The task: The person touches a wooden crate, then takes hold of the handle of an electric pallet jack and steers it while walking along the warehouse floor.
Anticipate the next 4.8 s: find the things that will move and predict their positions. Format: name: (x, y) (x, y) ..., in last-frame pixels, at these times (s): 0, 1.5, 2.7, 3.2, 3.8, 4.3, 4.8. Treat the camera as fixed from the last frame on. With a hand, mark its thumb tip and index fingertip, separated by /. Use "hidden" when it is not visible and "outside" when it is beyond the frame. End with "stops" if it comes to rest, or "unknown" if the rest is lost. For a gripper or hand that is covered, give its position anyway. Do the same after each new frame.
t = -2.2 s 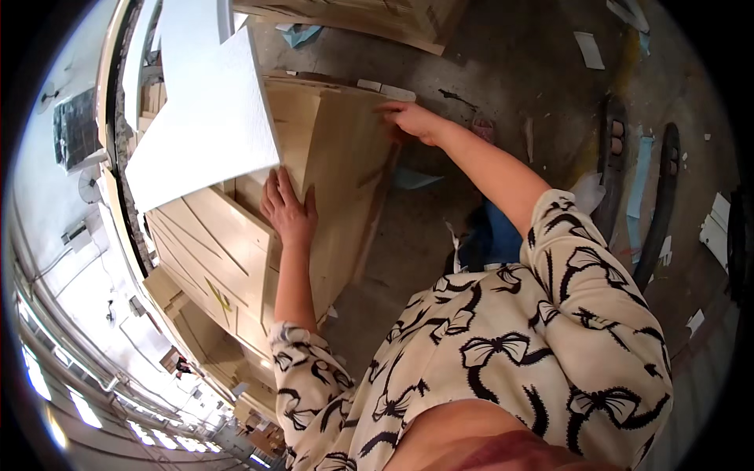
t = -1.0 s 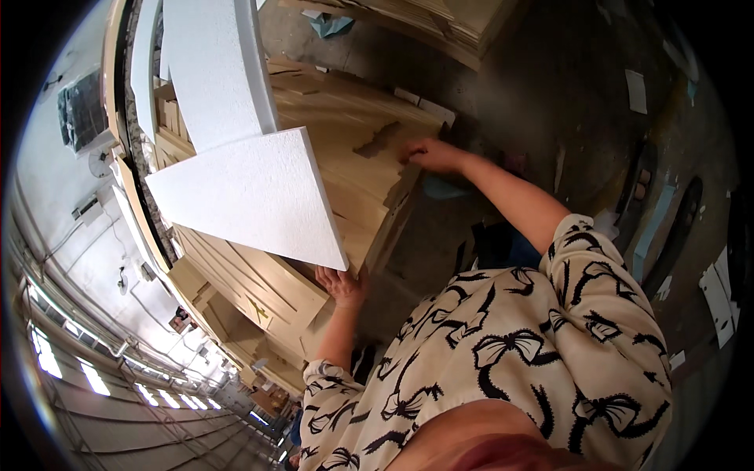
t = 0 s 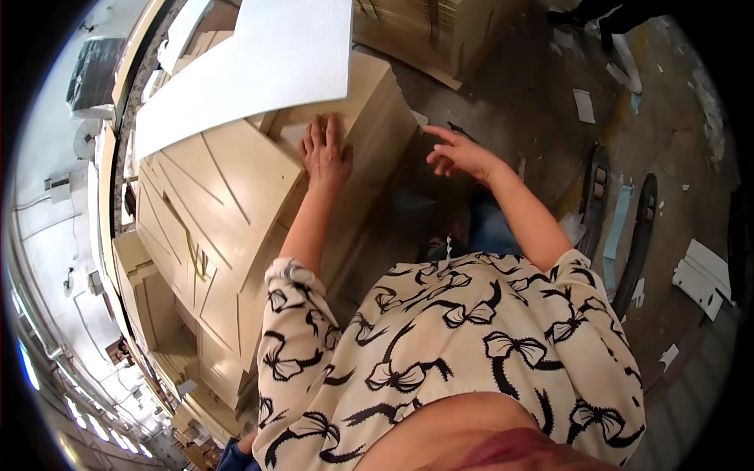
left hand: (347, 148)/(331, 115) (432, 356)/(426, 352) (436, 426)/(431, 423) outside (431, 432)/(427, 422) (452, 445)/(448, 436) outside
right hand: (438, 155)/(425, 138) (543, 314)/(543, 309) (491, 361)/(490, 356) (477, 387)/(477, 381) (502, 433)/(505, 427) (514, 451)/(516, 445) outside

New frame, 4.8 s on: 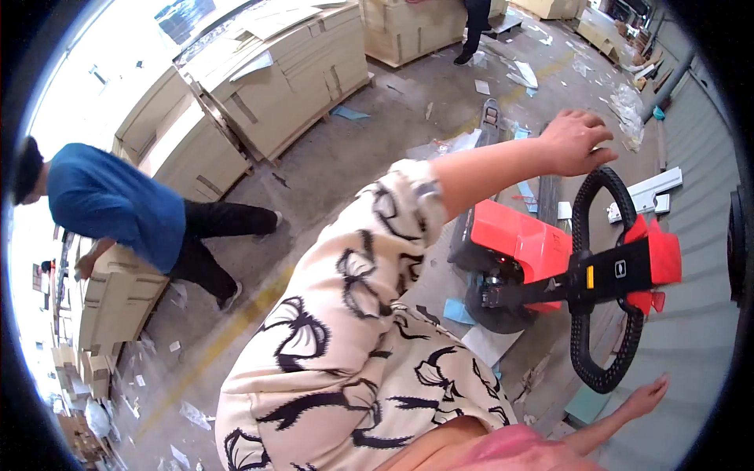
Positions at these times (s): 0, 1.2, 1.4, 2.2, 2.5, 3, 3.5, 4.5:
red and black electric pallet jack: (512, 253) (504, 257) (519, 266) (507, 276) (505, 274) (496, 267) (463, 282) (369, 333)
left hand: (606, 166)/(603, 143) (476, 181)/(478, 154) (447, 209)/(454, 205) (368, 414)/(389, 381) (361, 399)/(376, 374) (313, 376)/(330, 353) (270, 376)/(285, 356) (161, 382)/(170, 365)
right hand: (659, 374)/(664, 371) (565, 315)/(558, 321) (436, 349)/(459, 352) (410, 466)/(423, 453) (390, 449)/(412, 441) (342, 423)/(363, 420) (290, 422)/(313, 422) (185, 423)/(196, 429)

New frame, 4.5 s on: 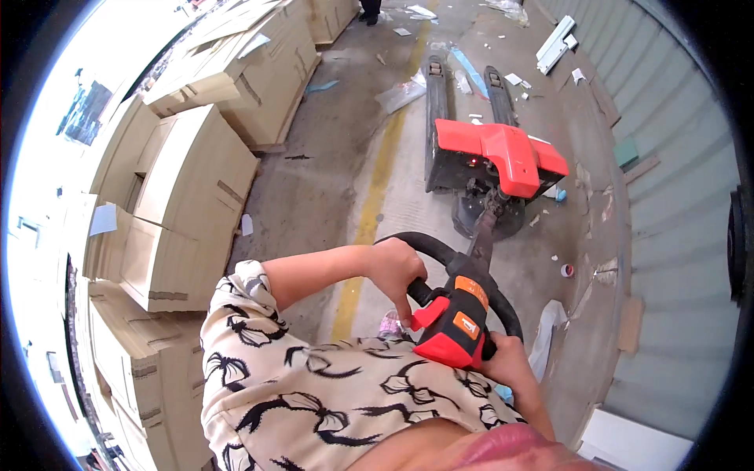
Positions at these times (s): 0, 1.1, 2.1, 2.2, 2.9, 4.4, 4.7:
red and black electric pallet jack: (495, 162) (352, 265) (512, 215) (519, 210) (562, 144) (581, 89) (575, 76)
left hand: (407, 324)/(400, 287) (275, 268)/(271, 246) (430, 200)/(414, 189) (442, 203)/(426, 191) (596, 216)/(550, 212) (642, 126)/(620, 133) (640, 105)/(621, 116)
right hand: (470, 360)/(487, 347) (299, 354)/(301, 364) (472, 287)/(460, 317) (487, 289)/(474, 317) (612, 273)/(612, 277) (651, 157)/(653, 161) (649, 135)/(651, 141)

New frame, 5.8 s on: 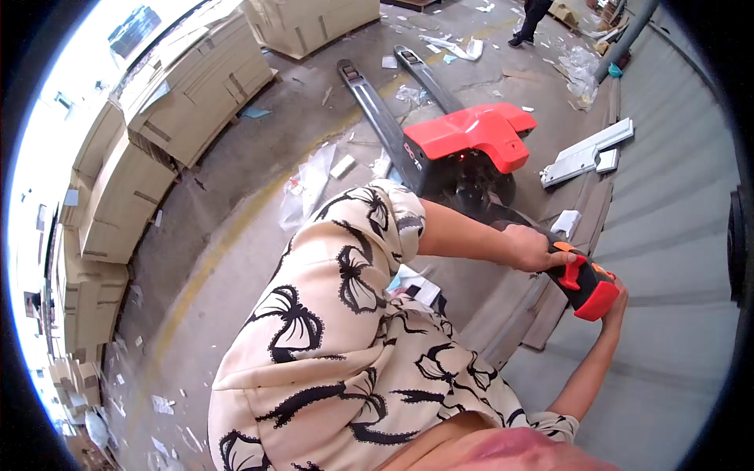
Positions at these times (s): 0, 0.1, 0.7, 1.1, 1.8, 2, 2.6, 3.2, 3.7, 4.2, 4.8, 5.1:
red and black electric pallet jack: (465, 147) (474, 136) (513, 95) (507, 61) (484, 19) (477, 13) outside outside outside outside outside outside
left hand: (574, 262)/(525, 263) (586, 246)/(541, 253) (596, 145)/(570, 169) (573, 92)/(555, 115) (536, 60)/(516, 69) (531, 51)/(517, 66) (510, 33)/(495, 43) (487, 26)/(478, 36) (479, 32)/(466, 35) (466, 31)/(454, 30) stops
right hand: (602, 278)/(602, 278) (608, 263)/(607, 262) (615, 150)/(609, 162) (590, 99)/(586, 106) (547, 58)/(541, 62) (538, 49)/(535, 54) (517, 29)/(511, 30) (494, 25)/(493, 26) (487, 25)/(482, 24) (479, 24)/(465, 23) (466, 14)/(459, 18) (464, 13)/(458, 19)

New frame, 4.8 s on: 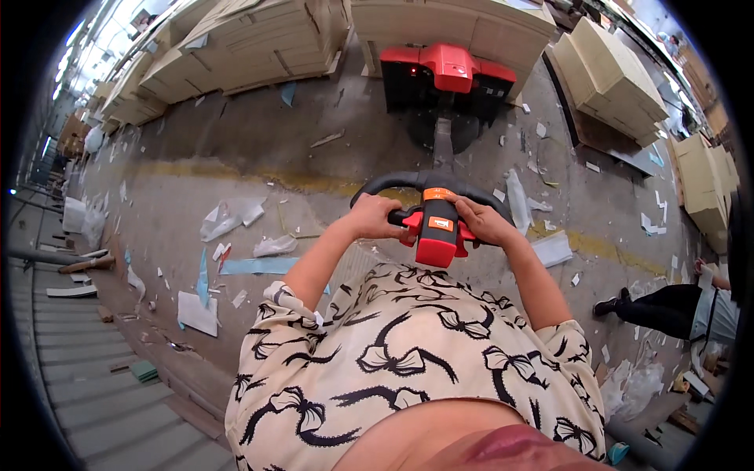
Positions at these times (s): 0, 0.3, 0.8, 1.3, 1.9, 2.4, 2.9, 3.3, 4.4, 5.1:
red and black electric pallet jack: (448, 87) (442, 84) (436, 81) (426, 82) (392, 80) (348, 80) (315, 121) (264, 165) (174, 229) (135, 213)
pallet stack of tan boxes: (454, 27) (454, 27) (454, 27) (454, 27) (384, 19) (337, 15) (304, 46) (251, 86) (152, 168) (125, 163)
left hand: (406, 237)/(397, 214) (406, 234)/(392, 209) (405, 227)/(388, 204) (406, 226)/(389, 205) (371, 217)/(367, 196) (311, 216)/(317, 192) (274, 263)/(279, 237) (228, 310)/(228, 282) (164, 339)/(171, 319) (117, 281)/(130, 262)
right hand: (458, 203)/(448, 197) (452, 197)/(444, 197) (456, 190)/(447, 190) (484, 226)/(475, 209) (436, 235)/(448, 220) (371, 241)/(387, 226) (319, 292)/(341, 280) (266, 342)/(290, 333) (195, 376)/(204, 370) (130, 314)/(141, 308)

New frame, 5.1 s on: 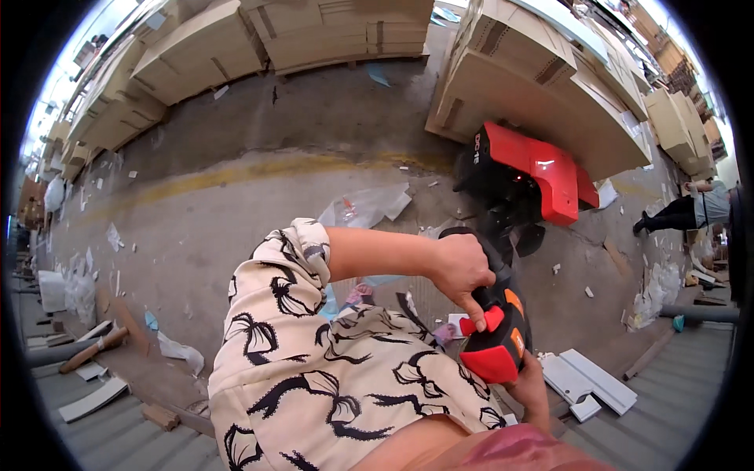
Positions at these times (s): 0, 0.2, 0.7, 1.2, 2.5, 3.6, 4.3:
red and black electric pallet jack: (524, 179) (509, 173) (523, 173) (531, 162) (629, 196) (650, 176) (652, 156)
pallet stack of tan boxes: (542, 94) (505, 71) (539, 93) (542, 90) (663, 164) (663, 146) (661, 129)
left hand: (472, 329)/(466, 282) (454, 321)/(445, 280) (442, 171)/(426, 157) (456, 78)/(444, 92) (620, 280)/(599, 278) (653, 235)/(639, 237) (673, 225)/(663, 222)
right hand: (487, 371)/(502, 344) (473, 379)/(485, 354) (460, 265)/(439, 291) (451, 169)/(430, 201) (637, 318)/(628, 318) (665, 259)/(661, 258) (681, 221)/(676, 221)

